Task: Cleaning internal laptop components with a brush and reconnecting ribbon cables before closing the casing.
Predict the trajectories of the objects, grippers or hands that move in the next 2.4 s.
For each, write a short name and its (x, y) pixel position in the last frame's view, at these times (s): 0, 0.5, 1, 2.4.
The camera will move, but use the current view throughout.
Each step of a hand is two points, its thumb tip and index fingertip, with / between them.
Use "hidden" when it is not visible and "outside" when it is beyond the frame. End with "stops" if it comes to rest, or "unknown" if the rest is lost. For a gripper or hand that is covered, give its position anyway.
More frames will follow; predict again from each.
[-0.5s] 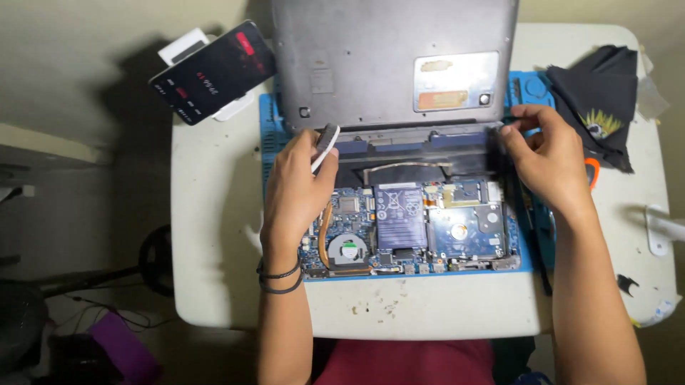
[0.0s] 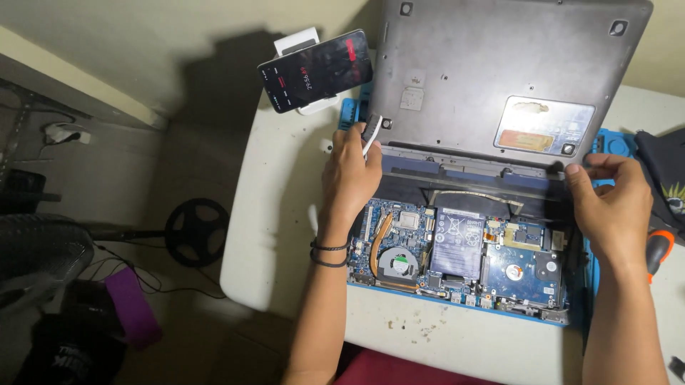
gray laptop bottom cover: (498, 77) (501, 75) (510, 136) (467, 221)
small white cleaning brush: (371, 136) (369, 124) (345, 167) (350, 221)
left hand: (374, 145)/(367, 132) (376, 140)/(366, 127) (375, 190)/(360, 196) (369, 259)/(335, 252)
right hand: (574, 166)/(592, 162) (571, 170)/(590, 164) (601, 246)/(621, 244) (585, 301)/(586, 319)

